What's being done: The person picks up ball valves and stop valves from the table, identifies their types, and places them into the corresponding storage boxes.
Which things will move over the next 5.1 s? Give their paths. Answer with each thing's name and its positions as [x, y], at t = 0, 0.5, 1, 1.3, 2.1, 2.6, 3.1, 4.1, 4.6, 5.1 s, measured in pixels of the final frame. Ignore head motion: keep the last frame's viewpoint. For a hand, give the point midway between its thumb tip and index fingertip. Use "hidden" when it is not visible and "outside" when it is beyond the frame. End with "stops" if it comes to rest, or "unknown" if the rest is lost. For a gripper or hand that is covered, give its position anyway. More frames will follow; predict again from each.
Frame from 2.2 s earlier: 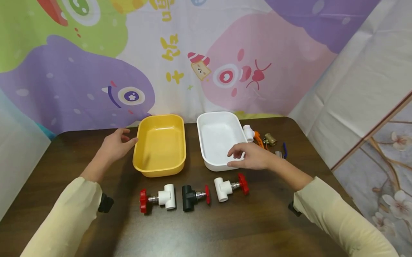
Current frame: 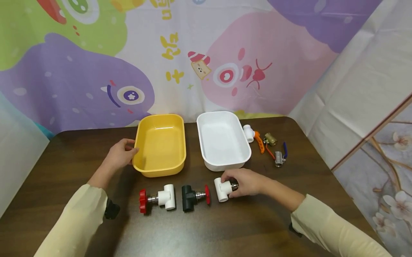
white stop valve with red handwheel: [227, 188] [228, 187] [226, 185] [224, 182] [211, 167] [203, 160] [191, 153] [175, 147] [170, 146] [164, 149]
right hand: [223, 187] [223, 186] [221, 184] [219, 182] [207, 166] [199, 159] [188, 153] [173, 147] [168, 146] [162, 148]

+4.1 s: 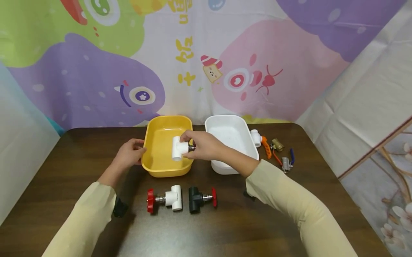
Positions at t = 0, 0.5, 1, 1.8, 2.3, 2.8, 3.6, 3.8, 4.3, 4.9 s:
white stop valve with red handwheel: [185, 148] [180, 147] [174, 149] [171, 151] [170, 154] [170, 157] stops
right hand: [182, 148] [178, 147] [172, 149] [169, 151] [168, 155] [168, 156] stops

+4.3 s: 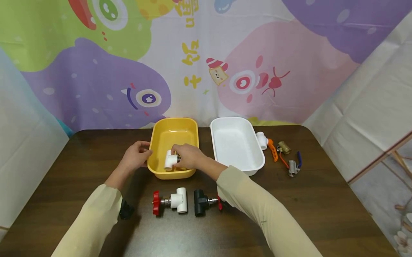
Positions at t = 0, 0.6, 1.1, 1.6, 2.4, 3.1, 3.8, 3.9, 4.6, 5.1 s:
right hand: [173, 159] [173, 160] [173, 160] [174, 160] [173, 159] [175, 151] [182, 148] [183, 148] [190, 154] [194, 158]

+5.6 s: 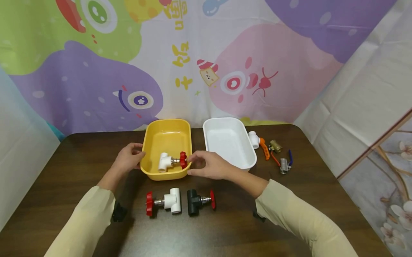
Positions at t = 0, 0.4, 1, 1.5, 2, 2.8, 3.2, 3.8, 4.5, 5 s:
black stop valve with red handwheel: [198, 201] [198, 201] [198, 201] [198, 201] [198, 201] [197, 201] [197, 201] [195, 202] [191, 183] [186, 169]
right hand: [188, 166] [189, 172] [191, 181] [192, 191] [195, 196] [196, 198] [195, 199] [194, 199] [190, 182] [186, 168]

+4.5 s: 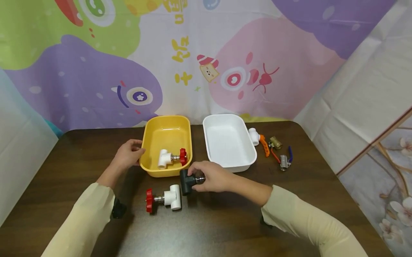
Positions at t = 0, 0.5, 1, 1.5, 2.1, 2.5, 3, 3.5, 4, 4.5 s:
black stop valve with red handwheel: [191, 181] [186, 166] [182, 155] [180, 148] [178, 141] [177, 141] stops
right hand: [190, 179] [186, 165] [181, 156] [179, 148] [177, 142] [176, 141] stops

